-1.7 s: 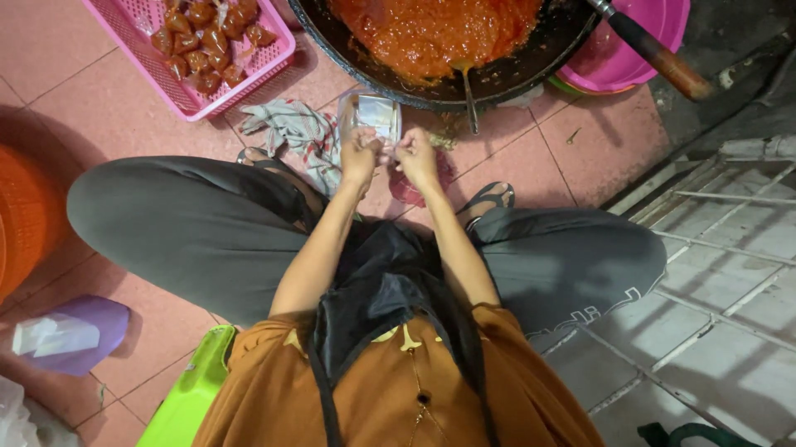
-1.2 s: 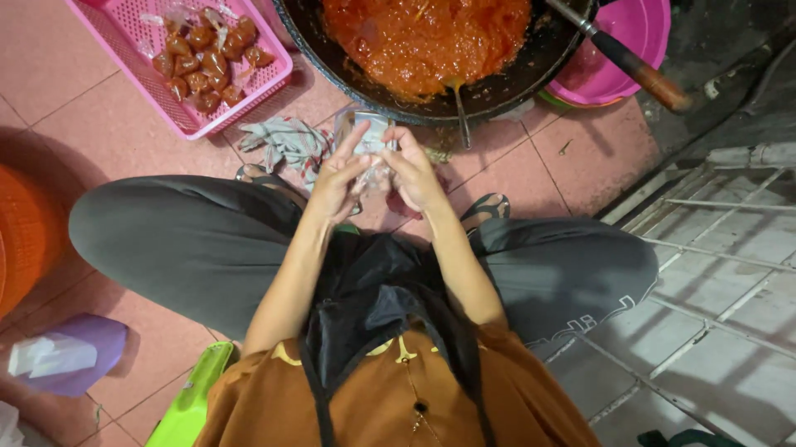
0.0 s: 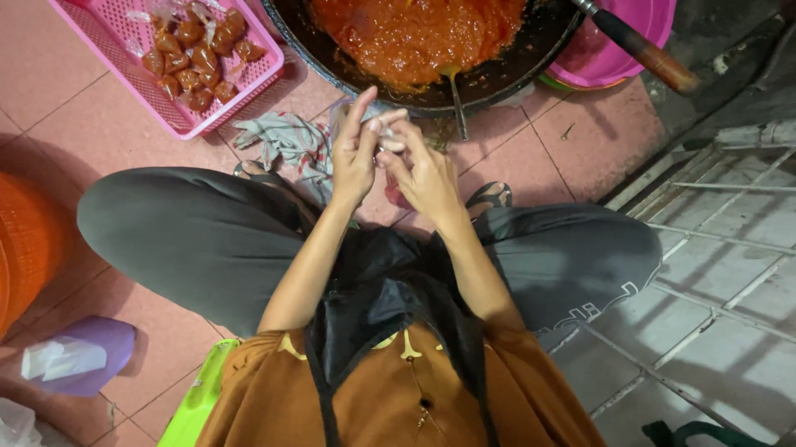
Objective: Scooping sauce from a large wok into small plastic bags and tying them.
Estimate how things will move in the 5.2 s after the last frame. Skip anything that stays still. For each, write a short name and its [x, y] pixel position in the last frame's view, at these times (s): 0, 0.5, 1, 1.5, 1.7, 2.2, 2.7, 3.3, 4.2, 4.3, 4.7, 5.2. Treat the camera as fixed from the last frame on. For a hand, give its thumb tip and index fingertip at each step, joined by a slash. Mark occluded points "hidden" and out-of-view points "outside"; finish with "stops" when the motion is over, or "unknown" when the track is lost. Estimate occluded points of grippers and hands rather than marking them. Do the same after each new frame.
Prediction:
small clear plastic bag: [387, 134] [396, 137] [399, 40] [365, 29] [357, 28] [391, 41] [396, 46] [385, 47] [373, 61] [379, 56] stops
metal spoon: [456, 99] [456, 99] [456, 99] [469, 69] [472, 61] outside outside [415, 31] [507, 40] [510, 27] [456, 35] [391, 73]
left hand: [377, 122]/[373, 88] [393, 117]/[385, 81] [367, 31]/outside [315, 27]/outside [301, 22]/outside [323, 35]/[353, 1] [334, 37]/outside [320, 39]/[354, 2] [297, 54]/[332, 15] [305, 53]/[343, 15] [308, 48]/[340, 7] [307, 46]/[340, 3]
right hand: [381, 158]/[397, 124] [403, 167]/[414, 147] [511, 96]/[507, 88] [507, 66]/[494, 67] [511, 57]/[494, 58] outside outside [462, 37]/[456, 27] [573, 12]/[543, 24] outside/[548, 9] [516, 15]/[495, 15] [468, 58]/[462, 48]

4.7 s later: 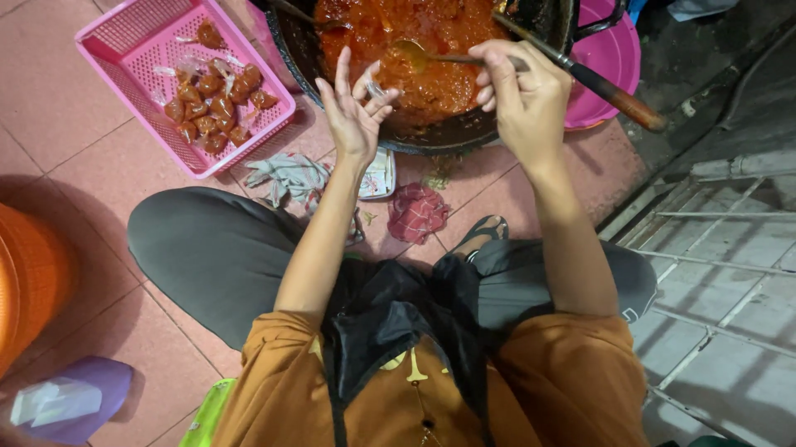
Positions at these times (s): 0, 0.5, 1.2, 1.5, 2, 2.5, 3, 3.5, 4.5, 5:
small clear plastic bag: [376, 87] [376, 85] [378, 77] [375, 84] [360, 144] [359, 134] [387, 121] [418, 164] [416, 139] [394, 184]
metal spoon: [450, 57] [422, 74] [461, 90] [451, 127] stops
left hand: [314, 82]/[342, 49] [314, 81]/[342, 45] [309, 81]/[339, 46] [313, 96]/[348, 64] [339, 150]/[342, 133] [342, 132]/[325, 110] [375, 132]/[371, 121] [404, 167]/[400, 162] [402, 175]/[400, 162] [386, 188]/[382, 184]
right hand: [495, 51]/[477, 52] [457, 85]/[451, 78] [502, 89]/[491, 84] [444, 148]/[446, 135] [379, 128]/[371, 123] [359, 142]/[354, 105] [362, 112]/[378, 97] [396, 115]/[409, 111] [407, 183]/[374, 152] [415, 189]/[411, 200]

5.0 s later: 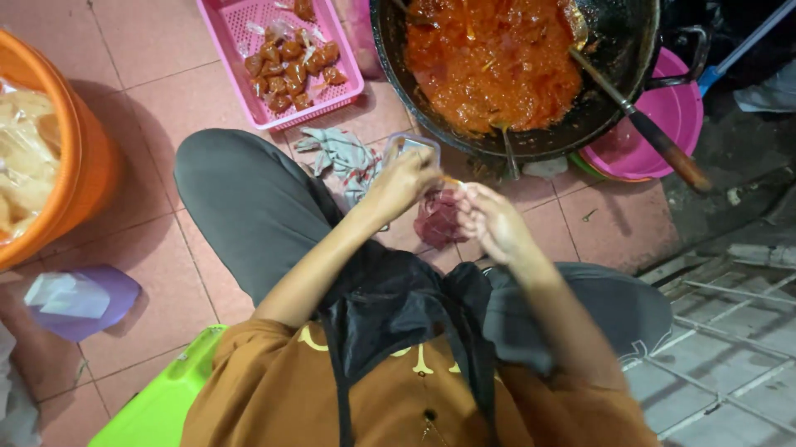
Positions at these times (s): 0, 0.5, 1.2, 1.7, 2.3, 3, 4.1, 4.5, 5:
small clear plastic bag: [449, 184] [446, 248] [409, 161] [347, 147] [295, 133] hidden hidden hidden hidden
pink perforated basket: [281, 52] [281, 52] [281, 52] [281, 52] [281, 52] [266, 28] [247, 21] [497, 114] [537, 191]
tied sauce packet: hidden hidden hidden hidden hidden hidden hidden [504, 161] [565, 235]
left hand: [441, 185]/[439, 180] [439, 241]/[445, 234] [404, 164]/[409, 152] [348, 148]/[348, 144] [287, 116]/[288, 110] [291, 91]/[302, 93] [259, 111]/[267, 107] [336, 193]/[347, 181] [383, 203]/[395, 205]
right hand: [467, 196]/[459, 204] [459, 234]/[459, 230] [411, 163]/[415, 146] [352, 147]/[363, 126] [300, 118]/[292, 105] [335, 147]/[332, 126] [411, 202]/[402, 173] [519, 225]/[508, 192] [561, 244]/[552, 205]

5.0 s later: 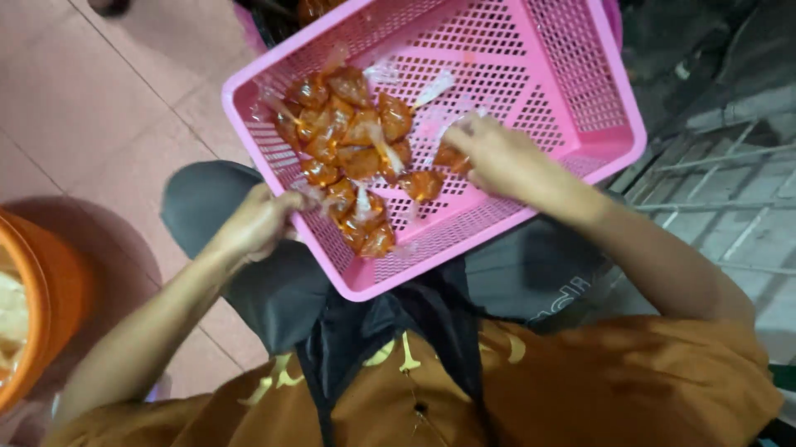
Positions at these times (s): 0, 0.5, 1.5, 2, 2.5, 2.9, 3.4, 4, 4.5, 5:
pink perforated basket: [435, 130] [399, 141] [428, 150] [433, 150] [437, 142] [450, 143] [420, 135] [404, 133] [400, 134] [412, 125]
tied sauce packet: [453, 156] [483, 173] [483, 173] [483, 173] [483, 173] [483, 173] [483, 173] hidden hidden hidden
tied sauce packet: hidden hidden [435, 116] [465, 70] [465, 70] [465, 70] [465, 70] [465, 70] [472, 77] [477, 81]
tied sauce packet: [422, 185] [422, 185] [422, 185] [389, 191] hidden hidden hidden hidden hidden hidden
tied sauce packet: hidden hidden [337, 141] [337, 141] [337, 141] [384, 118] [434, 94] [461, 143] [460, 140] hidden
left hand: [301, 201]/[315, 198] [291, 215]/[300, 213] [308, 221]/[317, 220] [317, 210]/[327, 211] [317, 212]/[326, 214] [327, 210]/[335, 211] [307, 210]/[318, 210] stops
right hand: [474, 167]/[448, 136] [410, 214]/[370, 185] [440, 128]/[453, 115] [401, 215]/[390, 147] [491, 131]/[481, 108] [366, 161]/[321, 142] [458, 114]/[439, 89] [476, 161]/[468, 116] [451, 88]/[454, 63] [446, 174]/[424, 124]

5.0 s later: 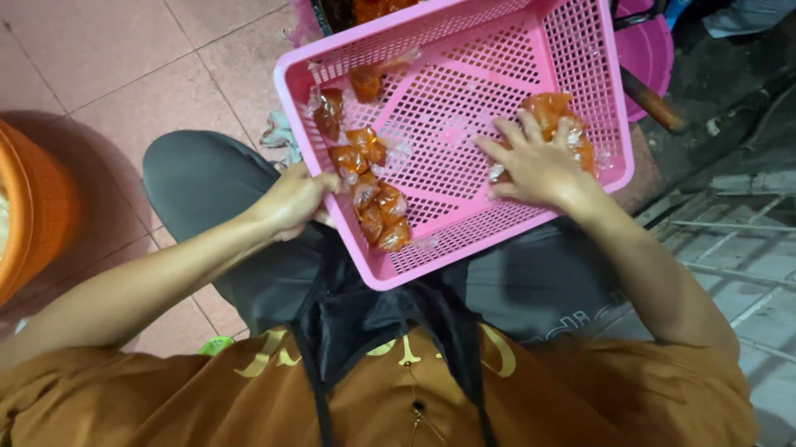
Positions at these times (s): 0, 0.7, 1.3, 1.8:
tied sauce packet: [367, 144] [386, 105] [509, 31] [509, 31]
tied sauce packet: [366, 82] [394, 76] [410, 73] [487, 51]
right hand: [481, 189]/[472, 134] [409, 111]/[402, 95] [429, 99]/[421, 92] [379, 181]/[335, 138]

